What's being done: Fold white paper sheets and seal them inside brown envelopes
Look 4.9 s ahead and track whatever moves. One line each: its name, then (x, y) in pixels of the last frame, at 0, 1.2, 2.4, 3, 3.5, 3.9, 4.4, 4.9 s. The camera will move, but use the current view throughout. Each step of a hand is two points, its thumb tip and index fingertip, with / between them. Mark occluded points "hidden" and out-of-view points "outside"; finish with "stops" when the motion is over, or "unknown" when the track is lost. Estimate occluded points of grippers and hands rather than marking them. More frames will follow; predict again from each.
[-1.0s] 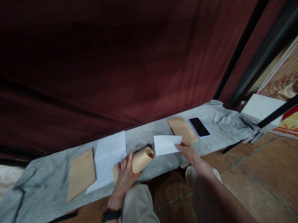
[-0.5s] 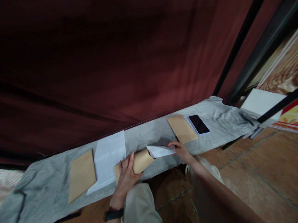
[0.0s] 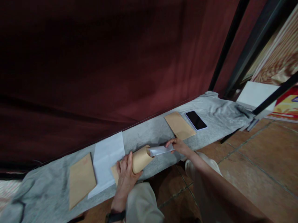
brown envelope: (136, 162) hidden (148, 147) (147, 140) (148, 142) (146, 140) stops
right hand: (170, 148)/(166, 148) (159, 152)/(160, 154) (161, 147)/(162, 146) (161, 147)/(162, 146) (163, 151)/(162, 149) (160, 153)/(157, 150) stops

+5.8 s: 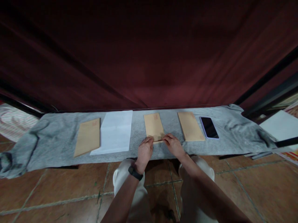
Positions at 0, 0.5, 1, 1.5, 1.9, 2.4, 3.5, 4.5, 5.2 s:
left hand: (152, 143)/(155, 142) (155, 147)/(159, 142) (159, 153)/(163, 145) (159, 155)/(163, 147) (157, 154)/(160, 147) (157, 153)/(158, 144) (156, 153)/(156, 143) stops
right hand: (165, 141)/(162, 141) (165, 140)/(163, 140) (165, 141)/(163, 141) (162, 144)/(159, 142) (160, 148)/(157, 142) (160, 151)/(157, 142) (157, 152)/(155, 143) (162, 149)/(161, 140) (160, 151)/(158, 141)

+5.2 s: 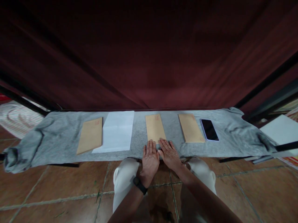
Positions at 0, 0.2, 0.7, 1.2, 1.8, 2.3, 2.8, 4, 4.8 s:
brown envelope: (155, 128) (155, 128) (155, 129) (161, 124) (163, 130) (161, 131) stops
left hand: (156, 152)/(155, 143) (155, 151)/(153, 143) (152, 143)/(146, 134) (167, 138)/(160, 129) (163, 143)/(160, 141) (156, 145)/(154, 138) (155, 147)/(156, 141) (163, 160)/(164, 147) (159, 161)/(162, 150)
right hand: (160, 151)/(159, 142) (162, 151)/(162, 141) (162, 147)/(161, 141) (166, 142)/(164, 143) (167, 143)/(167, 145) (172, 143)/(172, 141) (162, 154)/(158, 146) (167, 155)/(164, 147) (173, 145)/(171, 144)

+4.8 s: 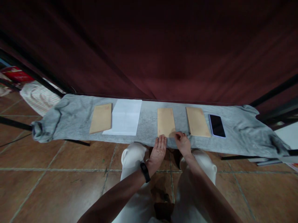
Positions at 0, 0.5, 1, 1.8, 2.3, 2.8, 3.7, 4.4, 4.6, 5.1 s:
brown envelope: (166, 122) (166, 122) (167, 121) (167, 121) (166, 121) (173, 114) (164, 121) stops
left hand: (162, 149)/(166, 139) (161, 149)/(167, 138) (162, 149)/(167, 138) (158, 131)/(156, 129) (164, 133)/(162, 132) (165, 131)/(163, 131) (157, 134)/(158, 131) (163, 141)/(167, 135) (166, 145)/(168, 136) (165, 146)/(166, 136)
right hand: (177, 136)/(175, 135) (177, 135)/(175, 134) (175, 134)/(175, 133) (173, 133)/(175, 133) (171, 133)/(172, 134) (177, 131)/(175, 125) (170, 134)/(173, 128) (174, 135)/(174, 129) (175, 135)/(174, 129) (172, 135)/(175, 129)

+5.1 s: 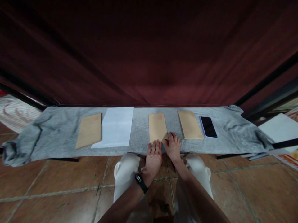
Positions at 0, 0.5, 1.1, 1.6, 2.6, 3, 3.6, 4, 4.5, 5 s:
right hand: (167, 140)/(169, 134) (171, 141)/(170, 134) (164, 148)/(160, 142) (165, 150)/(160, 143) (165, 151)/(161, 143) (165, 152)/(161, 143) (165, 152)/(162, 144) (165, 151)/(163, 143) (168, 150)/(167, 142) (169, 149)/(167, 142)

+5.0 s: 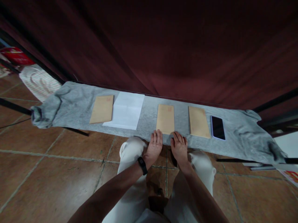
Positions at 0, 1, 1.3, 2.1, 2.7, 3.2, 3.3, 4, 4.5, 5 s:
left hand: (158, 143)/(161, 134) (158, 143)/(162, 134) (158, 143)/(162, 134) (160, 132)/(157, 125) (163, 129)/(161, 131) (165, 129)/(162, 130) (165, 130)/(162, 131) (166, 134)/(164, 134) (166, 134)/(163, 135) (164, 132)/(163, 132)
right hand: (173, 140)/(172, 133) (169, 141)/(168, 133) (169, 141)/(168, 133) (170, 141)/(168, 133) (169, 140)/(168, 132) (174, 135)/(175, 127) (174, 134)/(176, 127) (171, 134)/(172, 134) (172, 134)/(171, 133) (174, 134)/(173, 131)

